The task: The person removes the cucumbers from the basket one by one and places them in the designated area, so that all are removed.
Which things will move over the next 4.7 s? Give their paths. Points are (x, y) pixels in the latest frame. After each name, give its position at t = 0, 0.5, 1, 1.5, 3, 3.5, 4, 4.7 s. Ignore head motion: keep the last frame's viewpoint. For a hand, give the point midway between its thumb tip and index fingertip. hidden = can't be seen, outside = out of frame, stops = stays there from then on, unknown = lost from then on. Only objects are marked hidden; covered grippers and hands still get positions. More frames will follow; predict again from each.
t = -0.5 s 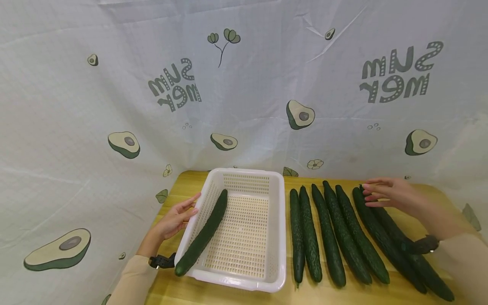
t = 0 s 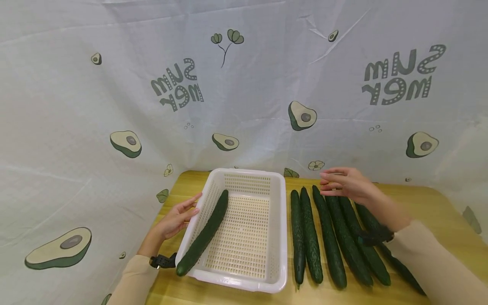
long green cucumber: (206, 235) (206, 235) (206, 235) (206, 235) (206, 234) (209, 234) (213, 227) (242, 216)
right hand: (332, 174) (281, 181) (251, 191) (236, 204) (219, 218) (221, 217) (224, 210) (250, 192)

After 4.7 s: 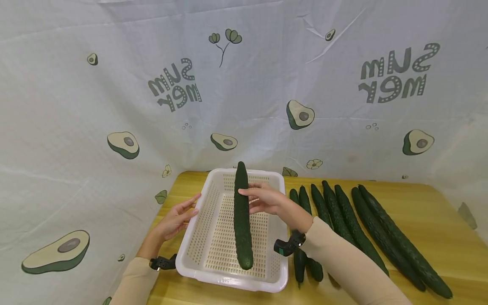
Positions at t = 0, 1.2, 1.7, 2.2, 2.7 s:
long green cucumber: (242, 215) (290, 213) (310, 214) (327, 214) (344, 214)
right hand: (249, 191) (300, 185) (320, 186) (337, 186) (354, 187)

